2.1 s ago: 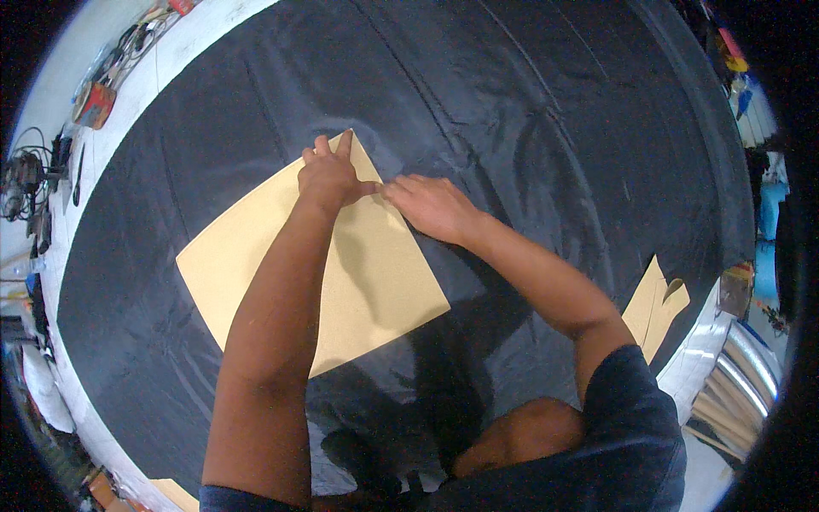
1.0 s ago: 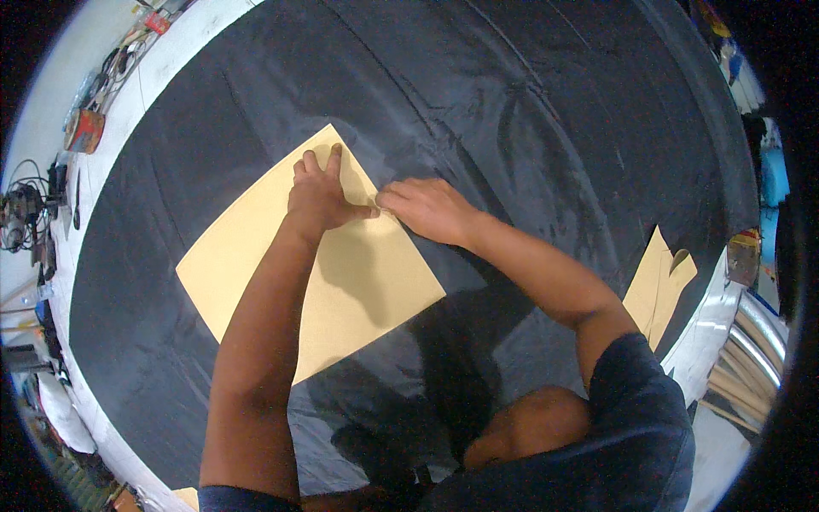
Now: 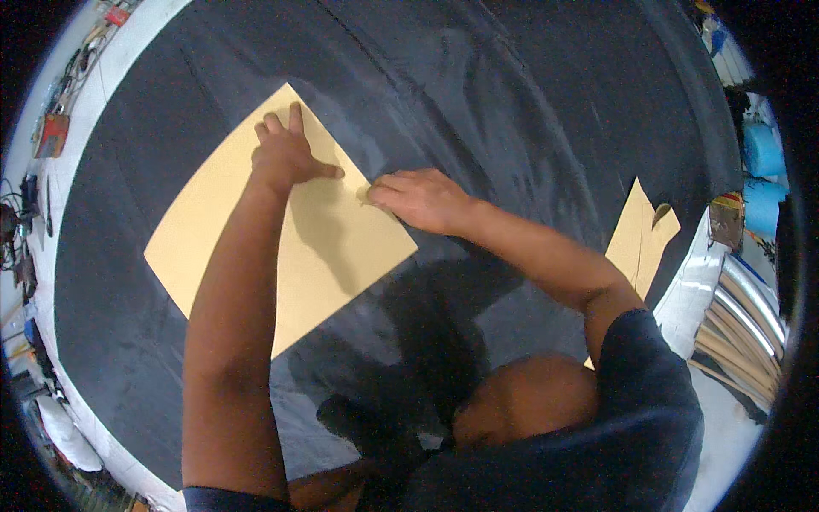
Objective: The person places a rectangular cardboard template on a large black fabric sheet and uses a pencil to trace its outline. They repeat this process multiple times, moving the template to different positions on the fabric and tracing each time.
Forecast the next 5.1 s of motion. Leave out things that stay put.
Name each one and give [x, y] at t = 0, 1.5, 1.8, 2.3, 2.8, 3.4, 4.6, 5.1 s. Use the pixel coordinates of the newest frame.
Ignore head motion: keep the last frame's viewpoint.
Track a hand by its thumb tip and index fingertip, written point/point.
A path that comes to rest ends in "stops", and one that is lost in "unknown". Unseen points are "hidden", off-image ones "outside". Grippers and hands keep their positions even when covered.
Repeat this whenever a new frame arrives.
rectangular yellow cardboard template: [288, 219] [288, 219] [288, 219] [288, 219] [288, 219] [288, 219] [251, 217] [211, 132]
thin pencil: [369, 197] [339, 151] [291, 94] [351, 150] [416, 218] [413, 235] [420, 182] [423, 186]
left hand: [333, 180]/[290, 105] [334, 179]/[289, 104] [334, 181]/[290, 105] [334, 182]/[289, 105] [327, 176]/[287, 99] [327, 175]/[287, 100] [316, 277]/[278, 243] [228, 211]/[212, 170]
right hand: [387, 209]/[374, 200] [344, 158]/[343, 150] [292, 99]/[295, 91] [339, 141]/[331, 135] [423, 228]/[417, 219] [416, 244]/[413, 236] [412, 202]/[408, 186] [415, 204]/[411, 189]

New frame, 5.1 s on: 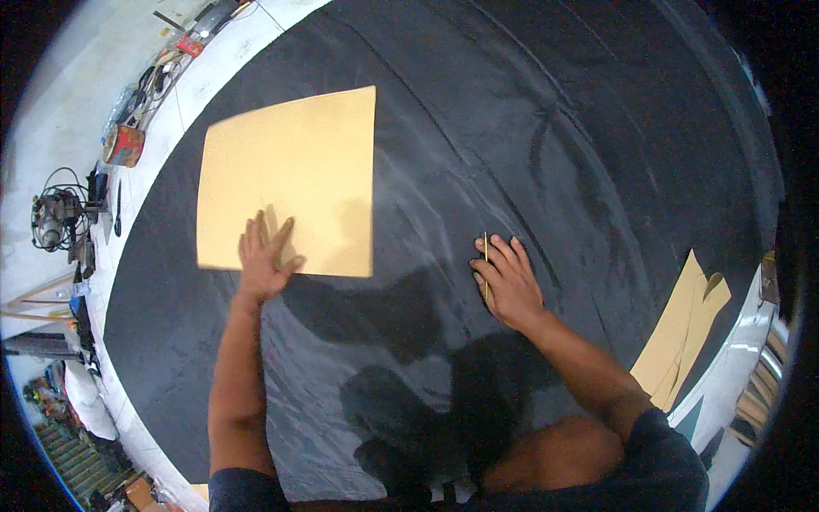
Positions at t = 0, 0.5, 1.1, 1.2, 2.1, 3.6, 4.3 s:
rectangular yellow cardboard template: [290, 186] [268, 166] [273, 139] [274, 137] [254, 142] [250, 150] [248, 148]
thin pencil: [486, 261] [491, 260] [491, 260] [492, 260] [483, 252] [283, 165] [295, 190]
left hand: [303, 261]/[290, 221] [320, 193]/[274, 188] [326, 218]/[290, 198] [312, 229]/[285, 204] [166, 380]/[159, 366] [263, 352]/[244, 353] [258, 358]/[238, 358]
right hand: [477, 278]/[475, 264] [482, 278]/[480, 264] [483, 278]/[479, 263] [483, 277]/[480, 263] [480, 272]/[475, 258] [301, 186]/[280, 173] [308, 199]/[291, 195]

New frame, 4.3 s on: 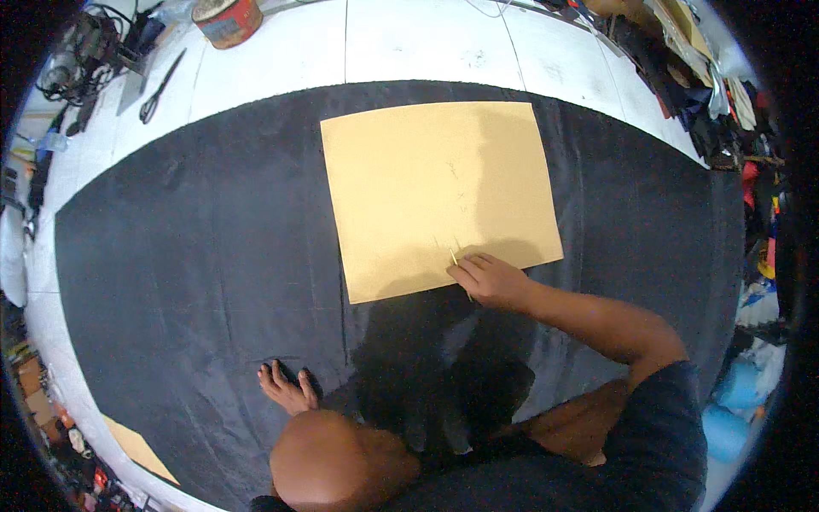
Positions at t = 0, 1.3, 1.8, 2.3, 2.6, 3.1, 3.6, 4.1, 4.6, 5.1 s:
rectangular yellow cardboard template: [442, 193] [427, 197] [434, 223] [428, 212] [424, 205] [436, 215] [433, 214] [420, 210] [420, 207] [420, 202]
thin pencil: [458, 269] [590, 235] [534, 287] [528, 264] [566, 240] [552, 242] [553, 249] [559, 247] stops
left hand: [298, 371]/[271, 362] [307, 202]/[296, 198] [315, 261]/[307, 235] [317, 275]/[309, 240] [303, 274]/[297, 239] [303, 275]/[297, 238] [304, 274]/[301, 238] [315, 276]/[314, 238] [320, 279]/[320, 238] [323, 282]/[319, 237]
right hand: [468, 287]/[451, 270] [579, 245]/[581, 226] [528, 307]/[527, 294] [523, 282]/[517, 262] [553, 258]/[557, 241] [525, 271]/[543, 240] [527, 271]/[546, 239] [535, 268]/[553, 236] stops

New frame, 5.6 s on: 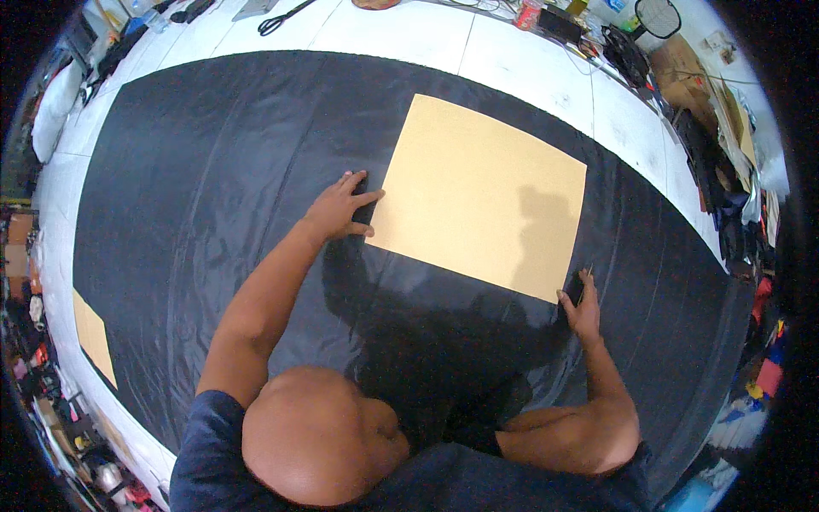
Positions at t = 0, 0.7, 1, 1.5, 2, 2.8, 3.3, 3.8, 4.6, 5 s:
thin pencil: [586, 280] [581, 277] [579, 275] [578, 276] [587, 278] [586, 278] [584, 280] [582, 272] [550, 274] [553, 278]
left hand: [368, 236]/[382, 192] [365, 233]/[380, 194] [344, 231]/[360, 189] [348, 226]/[363, 185] [366, 229]/[381, 188] [369, 230]/[383, 189] [364, 232]/[379, 189] [350, 224]/[367, 184] [356, 222]/[369, 183] [451, 150]/[436, 119]
right hand: [562, 294]/[583, 272] [561, 299]/[581, 277] [552, 289]/[574, 268] [549, 287]/[573, 266] [561, 289]/[584, 269] [562, 289]/[583, 270] [559, 292]/[582, 271] [554, 287]/[576, 267] [536, 290]/[544, 268] [537, 299]/[547, 276]

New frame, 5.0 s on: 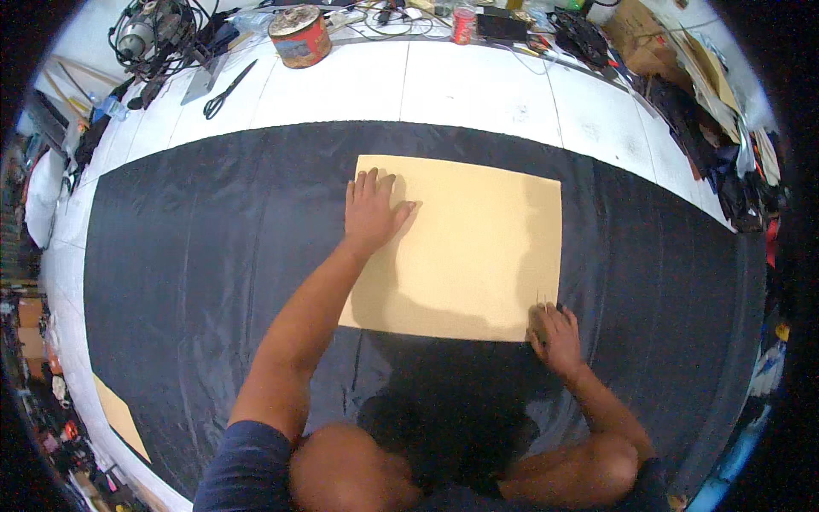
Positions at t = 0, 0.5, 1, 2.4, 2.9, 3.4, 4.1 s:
thin pencil: [546, 308] [557, 309] [403, 146] [440, 159] [467, 163] [388, 157] [475, 164]
right hand: [532, 334]/[539, 308] [544, 329]/[546, 306] [393, 147]/[392, 151] [433, 160]/[434, 160] [460, 164]/[461, 163] [386, 159]/[386, 158] [468, 165]/[468, 165]

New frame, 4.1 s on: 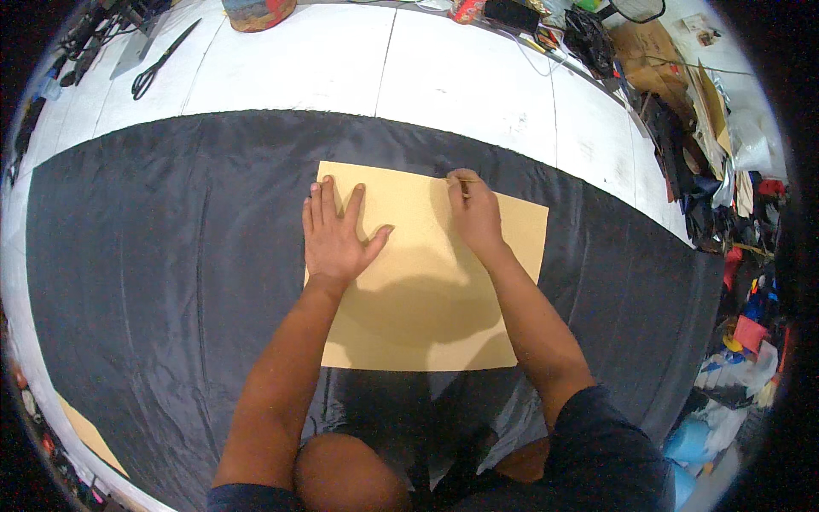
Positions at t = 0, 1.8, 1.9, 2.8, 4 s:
thin pencil: [462, 179] [557, 210] [557, 210] [470, 181] [368, 158]
right hand: [454, 181]/[451, 177] [553, 206]/[550, 206] [553, 206]/[550, 206] [468, 187]/[469, 181] [369, 161]/[369, 157]

